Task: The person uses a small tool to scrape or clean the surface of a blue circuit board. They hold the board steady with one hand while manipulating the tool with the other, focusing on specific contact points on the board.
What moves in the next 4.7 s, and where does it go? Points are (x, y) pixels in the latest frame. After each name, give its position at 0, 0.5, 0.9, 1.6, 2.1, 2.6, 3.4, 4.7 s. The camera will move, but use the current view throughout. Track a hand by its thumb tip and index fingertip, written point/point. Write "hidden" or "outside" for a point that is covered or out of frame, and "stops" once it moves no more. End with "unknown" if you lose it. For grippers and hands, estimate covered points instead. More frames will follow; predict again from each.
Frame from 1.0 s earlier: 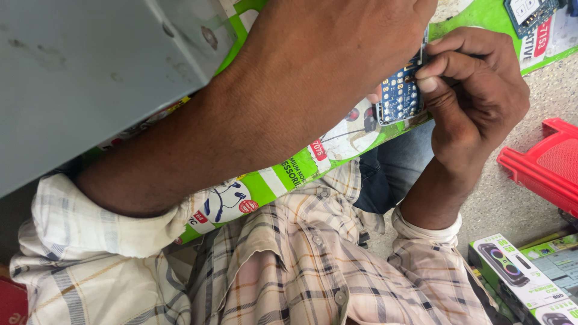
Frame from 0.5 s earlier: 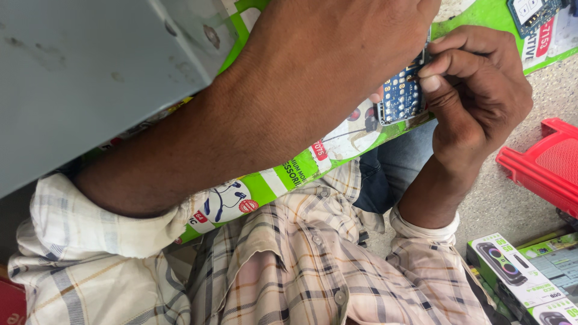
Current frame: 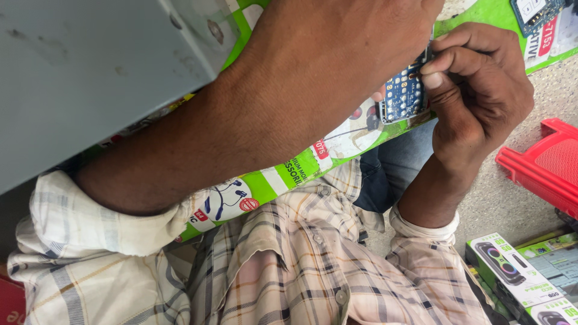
small thin metal scraping tool: (416, 68) (415, 72) (416, 72) (413, 82) stops
left hand: (366, 5)/(368, 7) (371, 11)/(373, 5) (371, 11)/(369, 12) (375, 9)/(372, 8) (383, 18)/(377, 18) (373, 15)/(370, 12) stops
right hand: (424, 66)/(432, 63) (424, 68)/(431, 63) (422, 69)/(431, 65) (417, 77)/(431, 69) stops

